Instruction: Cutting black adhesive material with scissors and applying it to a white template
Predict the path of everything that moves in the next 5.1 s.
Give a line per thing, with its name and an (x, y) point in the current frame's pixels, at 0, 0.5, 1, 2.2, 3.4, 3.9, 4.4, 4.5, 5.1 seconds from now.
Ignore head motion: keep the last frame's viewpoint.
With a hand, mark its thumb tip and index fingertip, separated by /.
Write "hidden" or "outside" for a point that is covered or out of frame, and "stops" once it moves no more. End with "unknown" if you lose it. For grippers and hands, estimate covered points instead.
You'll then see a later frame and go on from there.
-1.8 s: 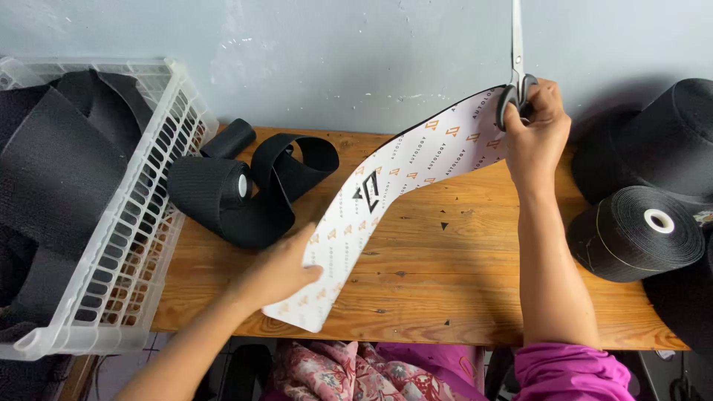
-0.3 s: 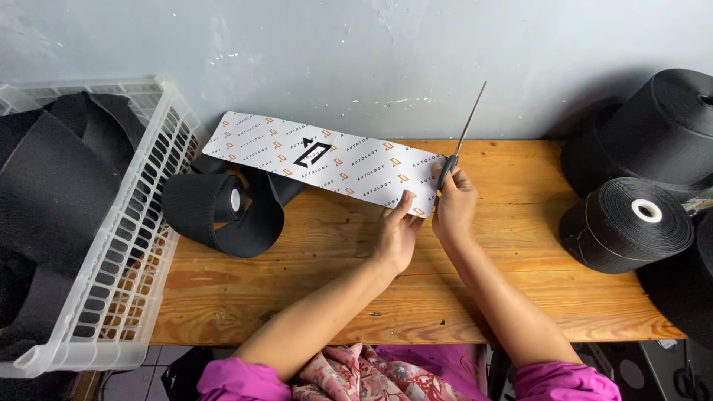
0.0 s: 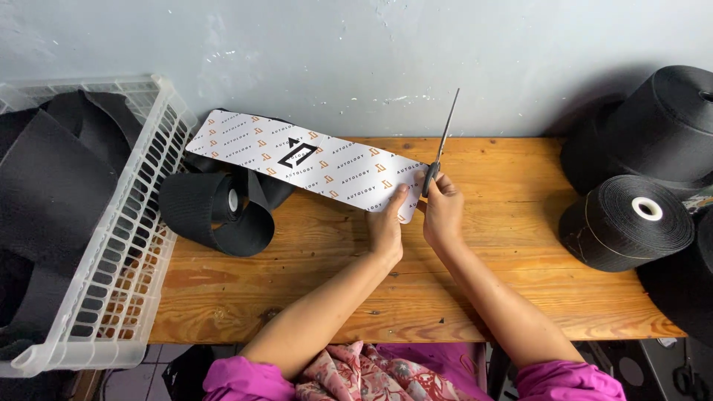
black-handled scissors: (439, 158) (466, 163) (446, 154) (438, 205) stops
right hand: (414, 172)/(420, 182) (445, 175)/(441, 176) (433, 175)/(434, 181) (430, 223)/(427, 232) (430, 215)/(422, 236) (429, 216)/(421, 237) (426, 220)/(426, 235) (425, 223)/(430, 235) (427, 226)/(435, 235)

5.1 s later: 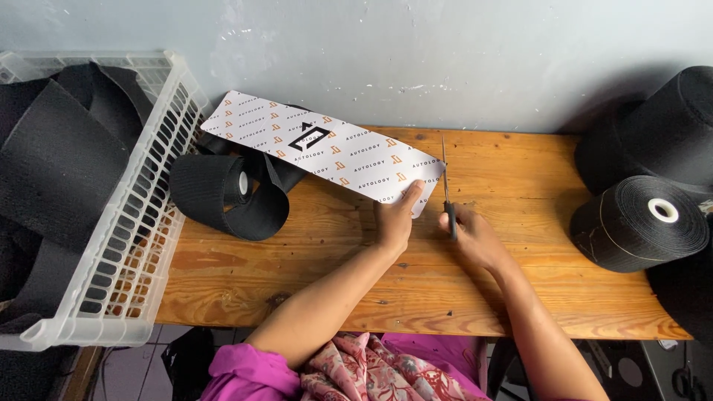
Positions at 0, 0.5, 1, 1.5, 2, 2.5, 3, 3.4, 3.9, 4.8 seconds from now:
black-handled scissors: (448, 197) (448, 197) (448, 196) (449, 195) (452, 196) (455, 200) (462, 203) (464, 203) (471, 204) (470, 210)
left hand: (425, 182)/(410, 177) (423, 182)/(409, 177) (424, 182)/(410, 177) (424, 183)/(410, 178) (423, 183)/(408, 176) (423, 183)/(408, 176) (427, 189)/(414, 182) (427, 191)/(412, 183) (430, 190)/(416, 185) (414, 169)/(401, 166)
right hand: (437, 219)/(444, 228) (441, 216)/(445, 229) (437, 216)/(449, 229) (440, 219)/(454, 228) (442, 220)/(458, 228) (443, 223)/(462, 232) (455, 228)/(477, 236) (463, 227)/(485, 238) (473, 226)/(494, 219) (445, 151)/(444, 150)

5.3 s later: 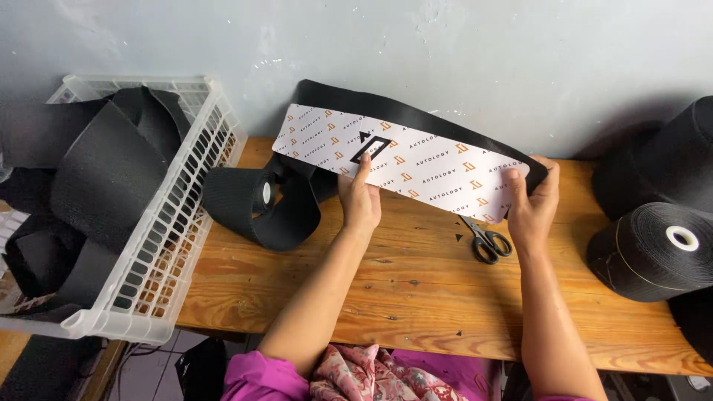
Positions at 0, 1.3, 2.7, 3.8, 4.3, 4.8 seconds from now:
white printed template card: (396, 159) (416, 234) (407, 229) stops
cut black strip: (412, 117) (357, 200) (286, 179) (16, 91) (69, 176) (71, 194)
left hand: (368, 149)/(356, 145) (346, 174)/(342, 159) (257, 138)/(216, 101) outside (27, 171)/(11, 206) outside
right hand: (515, 168)/(528, 161) (408, 203)/(418, 181) (408, 218)/(408, 199) stops

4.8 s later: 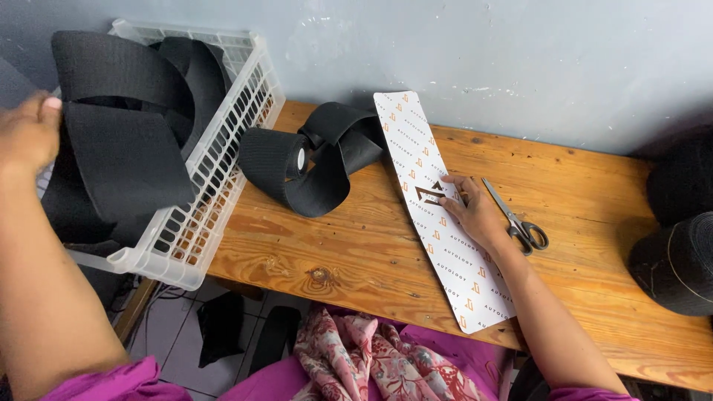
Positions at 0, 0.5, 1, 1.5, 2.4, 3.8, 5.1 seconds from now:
white printed template card: (438, 212) (445, 215) (474, 222) (477, 221) (470, 233) (472, 232) (494, 197)
cut black strip: (117, 139) (143, 159) stops
black tape roll with white core and loose tail: (273, 158) (273, 158) (273, 158) (273, 158) (276, 179) (310, 149) (314, 227)
left hand: (56, 99)/(38, 103) (120, 88)/(87, 29) (354, 161)/(344, 119) (347, 155)/(368, 124) (417, 177)/(437, 152) (385, 172)/(380, 142) (327, 11)/outside
right hand: (442, 198)/(444, 180) (446, 193)/(458, 170) (474, 188)/(484, 163) (478, 188)/(490, 167) (433, 189)/(444, 168) (488, 136)/(489, 128) (519, 126)/(519, 133)

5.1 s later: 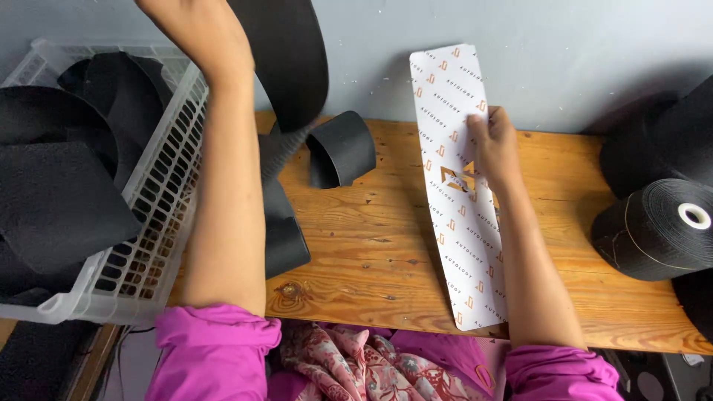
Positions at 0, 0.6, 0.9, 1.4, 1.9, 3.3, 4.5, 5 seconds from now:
white printed template card: (460, 187) (515, 130) (461, 146) (465, 124) (425, 150) (384, 186) (382, 185) (425, 189)
black tape roll with white core and loose tail: (278, 239) (246, 238) (243, 238) (242, 232) (233, 232) (236, 203) (227, 204) (242, 183)
left hand: (260, 9)/outside (398, 121)/(377, 124) (398, 102)/(388, 113) (408, 104)/(417, 121) (414, 142)/(413, 132) (379, 174)/(400, 138) (421, 150)/(414, 132) (297, 242)/(314, 184)
right hand: (476, 115)/(477, 122) (586, 70)/(582, 77) (524, 109)/(530, 97) (518, 115)/(543, 98) (525, 118)/(528, 109) (509, 148)/(499, 162) (495, 150)/(500, 155) (555, 134)/(546, 141)

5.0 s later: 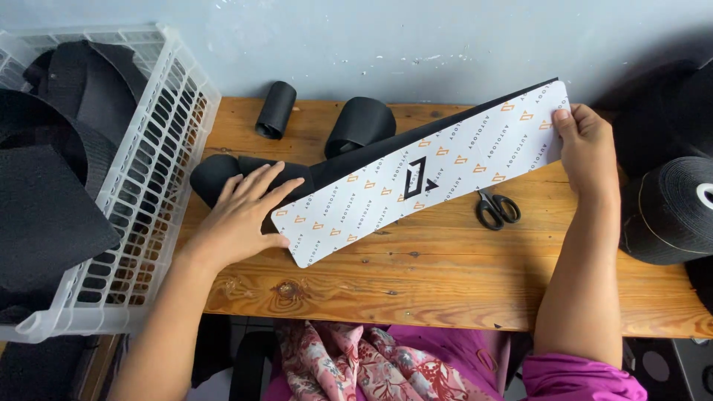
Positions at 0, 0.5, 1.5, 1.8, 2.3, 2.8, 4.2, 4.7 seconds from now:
white printed template card: (421, 175) (429, 178) (416, 206) (419, 208) (419, 206) (424, 200) (427, 195) (438, 175)
black tape roll with white core and loose tail: (219, 182) (248, 231) (219, 214) (244, 206) (248, 209) (241, 204) (241, 238) (241, 189)
loosely curled black offcut: (361, 128) (361, 128) (376, 112) (263, 40) (227, 69) (254, 135) stops
left hand: (286, 239)/(300, 178) (305, 220)/(317, 181) (364, 124)/(356, 56) (265, 50)/outside (252, 110)/(248, 82) (341, 172)/(334, 167) (275, 211)/(293, 193) (234, 217)/(272, 177)
right hand: (560, 111)/(549, 120) (558, 124)/(548, 135) (528, 146)/(524, 157) (529, 148)/(525, 157) (531, 144)/(526, 154) (541, 139)/(537, 149) (540, 145)/(536, 153) (556, 138)/(553, 149)

